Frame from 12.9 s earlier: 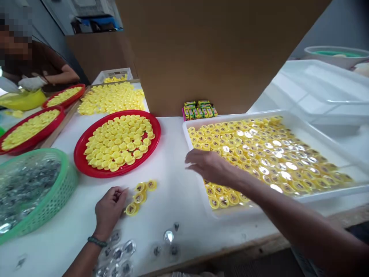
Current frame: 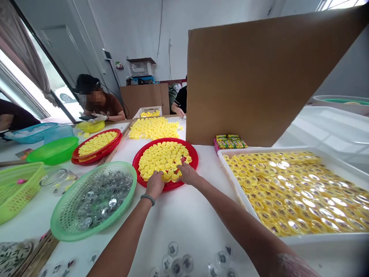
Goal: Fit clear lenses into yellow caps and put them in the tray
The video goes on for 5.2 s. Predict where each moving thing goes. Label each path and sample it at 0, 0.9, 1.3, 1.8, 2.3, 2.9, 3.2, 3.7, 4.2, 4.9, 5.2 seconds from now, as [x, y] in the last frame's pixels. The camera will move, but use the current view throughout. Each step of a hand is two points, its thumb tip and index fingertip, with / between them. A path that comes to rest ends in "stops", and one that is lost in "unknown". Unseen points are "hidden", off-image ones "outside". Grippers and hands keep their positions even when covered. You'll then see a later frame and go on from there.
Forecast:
bunch of yellow caps: hidden hidden [167, 177] [166, 176] [167, 176] [169, 176] [169, 176] [168, 177] [170, 175] [171, 169] [173, 171]
left hand: [163, 182]/[163, 175] [165, 181]/[165, 170] [163, 181]/[159, 171] [162, 182]/[157, 170] [165, 183]/[163, 170] [168, 183]/[163, 172] [168, 183]/[165, 172] [166, 183]/[165, 173] [169, 182]/[166, 171] [171, 175]/[166, 166] [171, 176]/[168, 169]
right hand: [177, 180]/[177, 167] [177, 181]/[176, 169] [172, 182]/[171, 173] [172, 182]/[171, 170] [172, 181]/[170, 170] [175, 179]/[172, 171] [174, 179]/[171, 171] [175, 179]/[171, 172] [177, 177]/[172, 170] [177, 174]/[173, 164] [178, 176]/[174, 168]

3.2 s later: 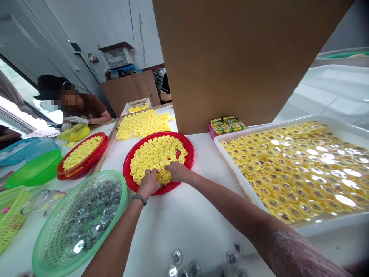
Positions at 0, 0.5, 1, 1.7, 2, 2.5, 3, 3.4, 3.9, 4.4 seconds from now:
bunch of yellow caps: [164, 176] [164, 178] [165, 175] [164, 169] [167, 171] [168, 168] [168, 167] [169, 168] [168, 168] [180, 176]
left hand: [164, 184]/[159, 173] [162, 184]/[159, 173] [164, 183]/[160, 171] [165, 176]/[158, 167] [166, 177]/[161, 169] [162, 174]/[161, 168] [159, 171]/[161, 168] [156, 172]/[161, 169] [161, 165]/[163, 165] [163, 165]/[166, 166]
right hand: [170, 179]/[165, 170] [171, 179]/[166, 171] [173, 176]/[166, 169] [171, 174]/[166, 163] [174, 175]/[168, 167] [172, 175]/[168, 165] [173, 174]/[171, 168] [173, 174]/[169, 165] [171, 174]/[167, 165] [184, 183]/[176, 175]

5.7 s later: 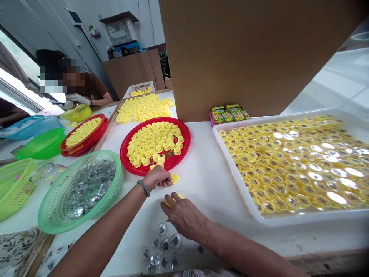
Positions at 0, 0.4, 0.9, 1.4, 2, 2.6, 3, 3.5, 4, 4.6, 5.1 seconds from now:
yellow cap: hidden hidden [155, 158] [155, 158] [155, 158] [155, 158] [155, 158] [154, 158] [166, 161] [187, 185] [187, 185]
yellow cap: hidden hidden [150, 165] [150, 165] [150, 165] [158, 165] stops
left hand: [170, 180]/[171, 182] [173, 179]/[170, 185] [152, 180]/[154, 185] [151, 183]/[151, 187] stops
right hand: [168, 217]/[166, 209] [168, 216]/[166, 211] [157, 157]/[159, 159] [162, 157]/[162, 158] [166, 154]/[165, 153] [165, 163]/[163, 166] [159, 166]/[155, 163] [153, 161]/[153, 155] [166, 162]/[164, 158] [172, 173]/[171, 172] [151, 168]/[151, 169]

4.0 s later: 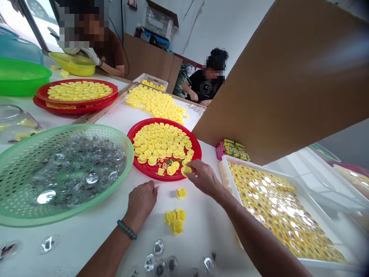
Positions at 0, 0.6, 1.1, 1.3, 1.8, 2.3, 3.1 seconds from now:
yellow cap: [186, 171] [194, 202] stops
right hand: [188, 172]/[186, 167] [190, 186]/[187, 183] [161, 170]/[160, 171] [161, 169]/[157, 170] [167, 168]/[165, 167] [167, 162]/[163, 164] [166, 166]/[158, 166]

